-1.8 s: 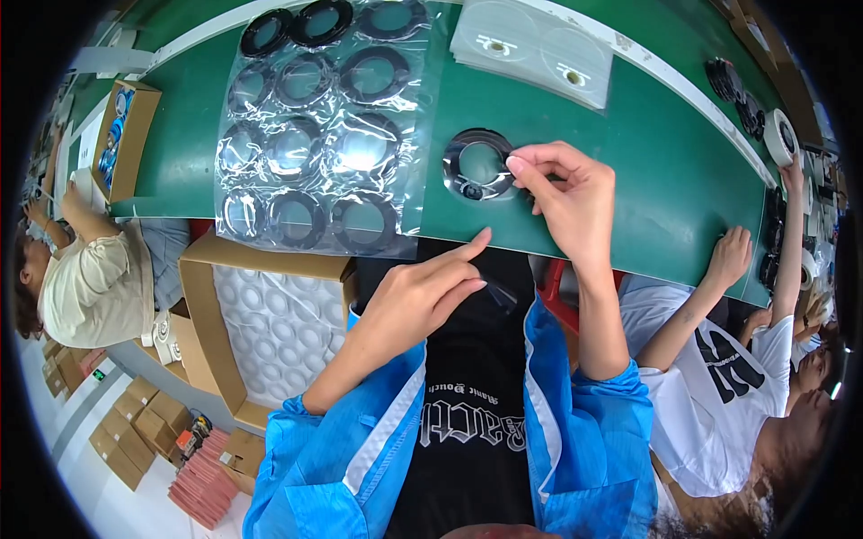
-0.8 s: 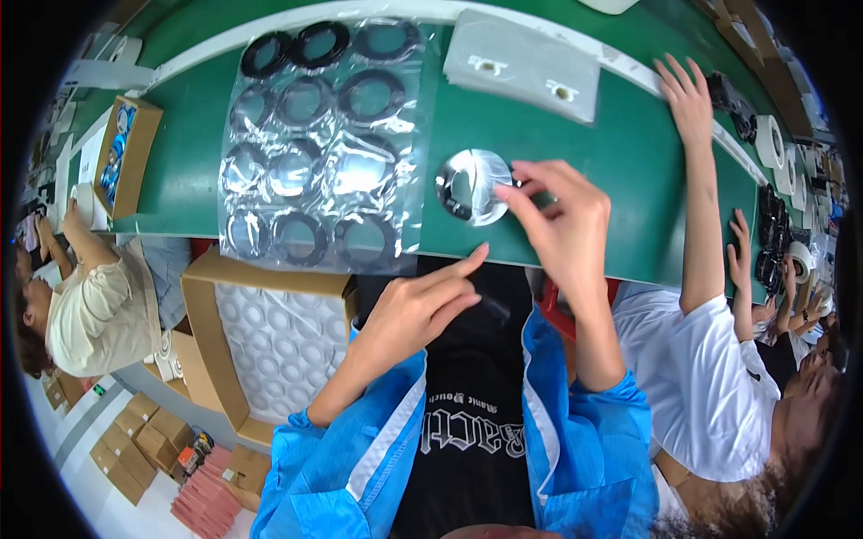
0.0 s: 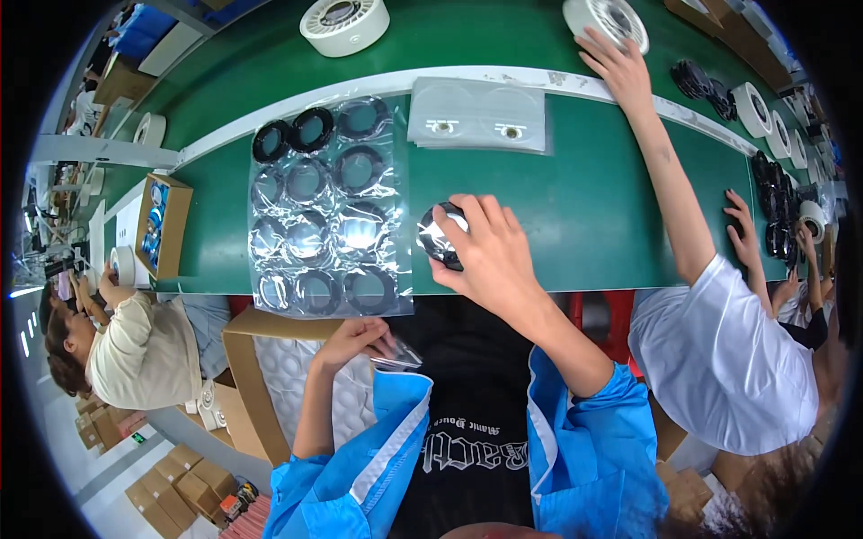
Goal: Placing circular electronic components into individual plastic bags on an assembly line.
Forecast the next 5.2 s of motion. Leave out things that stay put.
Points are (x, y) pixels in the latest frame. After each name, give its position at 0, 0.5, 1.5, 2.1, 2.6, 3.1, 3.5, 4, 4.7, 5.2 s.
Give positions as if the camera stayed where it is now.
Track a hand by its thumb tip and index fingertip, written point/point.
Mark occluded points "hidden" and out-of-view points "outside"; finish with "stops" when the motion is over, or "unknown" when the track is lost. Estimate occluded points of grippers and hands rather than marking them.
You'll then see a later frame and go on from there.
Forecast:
black plastic ring: (442, 239) (493, 211) (590, 163) hidden hidden hidden hidden hidden hidden hidden
black plastic ring: (446, 233) (426, 231) (597, 158) (587, 124) stops
black plastic ring: (310, 129) (310, 129) (310, 129) (310, 129) (310, 129) (310, 124) (304, 133) (465, 194) (462, 234) (467, 233)
left hand: (382, 325)/(388, 339) (192, 321)/(202, 323) (327, 266)/(332, 256) (342, 289)/(342, 271) (364, 339)/(367, 326) (382, 280)/(386, 236) (354, 215)/(323, 181) (356, 213)/(325, 180) (322, 189)/(295, 169) (290, 189)/(282, 171)
right hand: (442, 260)/(441, 215) (433, 261)/(428, 212) (576, 180)/(595, 133) (570, 152)/(592, 95) (505, 164)/(500, 125) (304, 140)/(306, 118) (300, 149)/(307, 125) (493, 172)/(481, 189) (470, 263)/(458, 195) (298, 150)/(290, 132)

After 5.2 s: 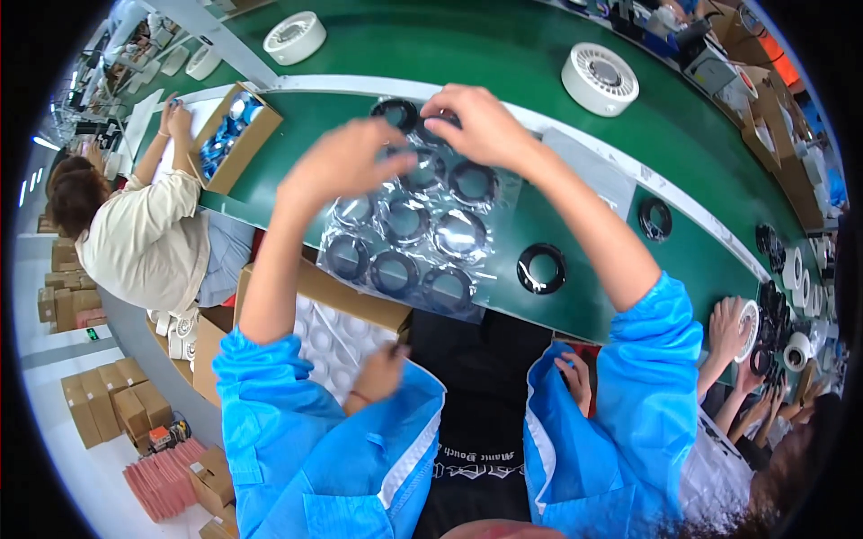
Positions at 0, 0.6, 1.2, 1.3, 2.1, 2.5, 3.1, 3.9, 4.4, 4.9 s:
black plastic ring: (394, 116) (415, 76) (593, 283) (596, 290) (594, 283) (594, 290) stops
left hand: (408, 165)/(400, 144) (435, 217)/(423, 167) (417, 218)/(407, 165) (417, 218)/(409, 164) (413, 212)/(405, 162) (409, 189)/(403, 154) (411, 181)/(404, 156) (430, 183)/(416, 161) (579, 310)/(589, 280) (573, 308)/(593, 276)
right hand: (427, 134)/(422, 114) (416, 65)/(417, 68) (587, 275)/(589, 269) (585, 279)/(587, 251) (592, 284)/(606, 245) (614, 280)/(623, 254) (641, 265)/(643, 251) (585, 205)/(586, 191) (585, 200)/(589, 193) (584, 204)/(592, 198)

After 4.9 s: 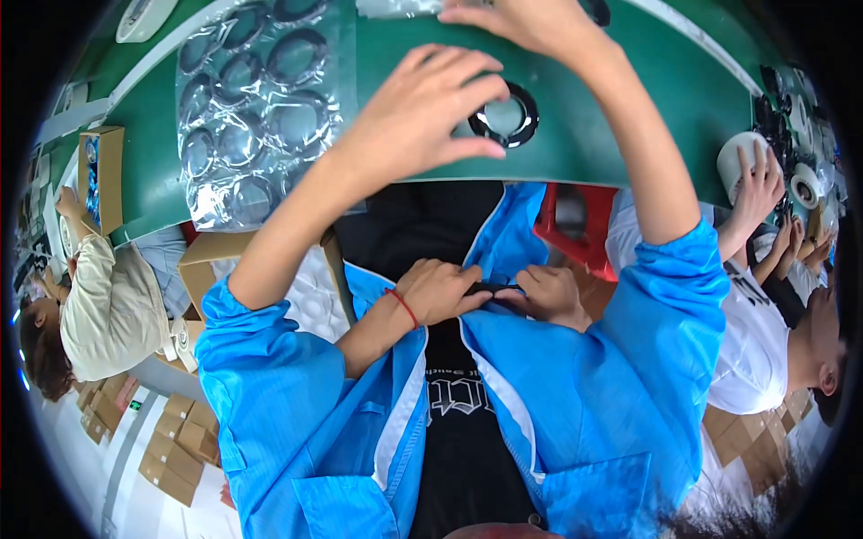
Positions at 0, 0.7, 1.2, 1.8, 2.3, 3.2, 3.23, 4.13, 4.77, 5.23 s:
black plastic ring: (430, 108) (437, 109) (433, 111) (412, 106) stops
black plastic ring: (504, 115) (504, 115) (504, 115) (504, 115) (504, 115) (494, 101) stops
clear film backing sheet: hidden hidden outside (446, 209) (439, 221) (453, 211) (453, 210) (455, 197) (449, 212) (439, 217)
left hand: (492, 142)/(501, 92) (420, 135)/(415, 108) (425, 117)/(418, 96) (431, 181)/(451, 165) (424, 191)/(438, 178) (436, 178)/(449, 180) (436, 176)/(449, 177) (446, 154)/(455, 167) (436, 165)/(443, 182) (430, 173)/(435, 191)
right hand: (450, 10)/outside (468, 10)/outside outside (500, 167)/(496, 138) (462, 206)/(445, 173) (497, 135)/(496, 77) (498, 134)/(500, 76) (482, 194)/(469, 167) (483, 146)/(488, 85) (452, 161)/(453, 110)

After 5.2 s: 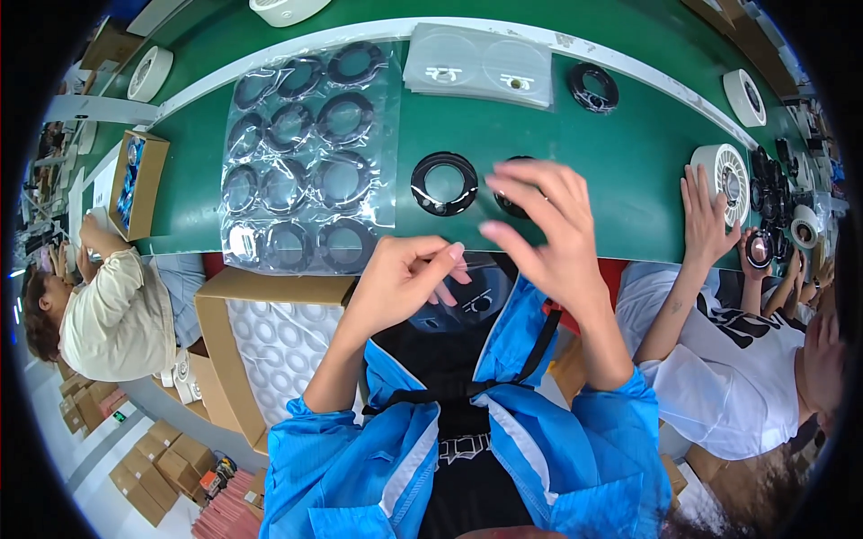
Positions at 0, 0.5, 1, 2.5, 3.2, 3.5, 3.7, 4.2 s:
clear film backing sheet: (465, 292) (475, 286) (477, 294) (481, 292) (445, 281) (428, 270) (430, 280) (448, 288)
round clear film: hidden (492, 279) (528, 190) (523, 186) (523, 186) (523, 186) (523, 186) hidden
round clear film: hidden hidden hidden hidden hidden (454, 271) (473, 226) (452, 193)
left hand: (460, 249)/(462, 267) (472, 242)/(476, 261) (475, 273)/(468, 266) (477, 269)/(482, 264) (435, 264)/(440, 263) (398, 237)/(408, 242) (410, 254)/(413, 253) (445, 278)/(445, 258)
right hand: (483, 239)/(487, 190) (505, 280)/(508, 264) (555, 187)/(554, 183) (522, 284)/(533, 232) (462, 281)/(452, 258) (472, 294)/(461, 280) (498, 214)/(498, 202) (482, 179)/(485, 173)

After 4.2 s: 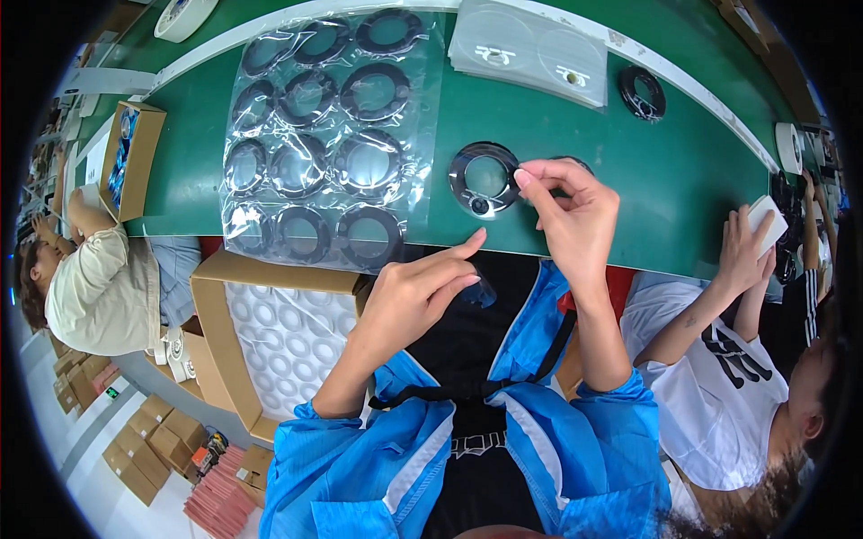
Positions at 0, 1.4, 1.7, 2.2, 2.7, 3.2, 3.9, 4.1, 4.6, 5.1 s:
black plastic ring: (484, 177) (484, 177) (484, 177) (484, 177) (477, 187) (499, 180) (536, 214) (657, 102) hidden hidden
black plastic ring: (570, 179) (560, 189) (564, 189) (461, 172) (480, 179) (502, 173) (537, 207) (661, 98) (644, 89) (644, 89)
clear plastic sheet of rings: (330, 135) (330, 135) (330, 135) (330, 135) (330, 135) (330, 135) (330, 135) (330, 135) (330, 135) (345, 158)
clear film backing sheet: (475, 288) (371, 287) (334, 259) hidden hidden hidden hidden hidden hidden hidden
round clear film: hidden (559, 189) (563, 189) (460, 172) (480, 178) (502, 173) (537, 207) (661, 98) hidden hidden
left hand: (472, 277)/(473, 256) (347, 257)/(353, 258) (307, 222)/(312, 218) (318, 233)/(312, 212) (358, 304)/(352, 278) (313, 259)/(324, 233) (286, 243)/(294, 226) (254, 237)/(259, 223) (232, 267)/(219, 259) (279, 275)/(274, 260)
right hand: (520, 175)/(522, 168) (545, 209)/(566, 154) (549, 215)/(573, 161) (467, 200)/(469, 137) (460, 224)/(473, 151) (496, 201)/(504, 140) (541, 225)/(547, 164) (641, 121)/(667, 76) (602, 62)/(616, 12) (288, 59)/(254, 68)

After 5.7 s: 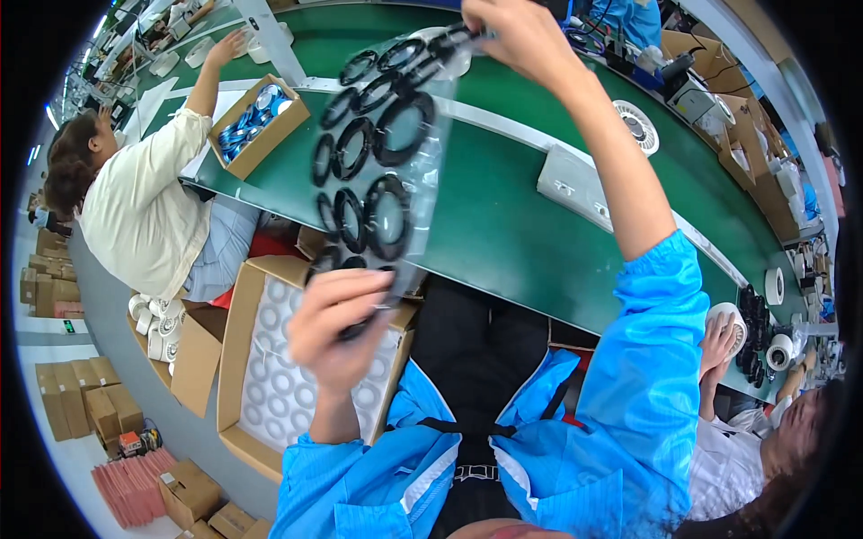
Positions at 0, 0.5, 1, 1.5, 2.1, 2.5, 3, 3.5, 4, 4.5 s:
clear plastic sheet of rings: (380, 168) (443, 197) (433, 194) (441, 200) (441, 196) (435, 201) (437, 197) (445, 184) stops
black plastic ring: (364, 307) (456, 302) (445, 296) (453, 287) (539, 258) stops
black plastic ring: hidden (404, 283) (401, 274) (397, 282) (396, 276) (387, 289) (427, 252) (587, 278) (578, 275) (577, 276)
left hand: (390, 306)/(372, 289) (462, 320)/(472, 315) (426, 296)/(439, 287) (425, 304)/(435, 296) (372, 276)/(400, 266) (361, 293)/(380, 280) (371, 289)/(385, 276) (344, 285)/(354, 306) (528, 288)/(530, 270) (566, 300)/(590, 257)
right hand: (477, 42)/(465, 24) (543, 140)/(525, 128) (463, 225)/(463, 201) (458, 302)/(464, 291) (529, 281)/(540, 238) (442, 305)/(447, 269) (429, 258)/(427, 249) (581, 266)/(585, 245) (571, 283)/(594, 244) (581, 209)/(584, 203)

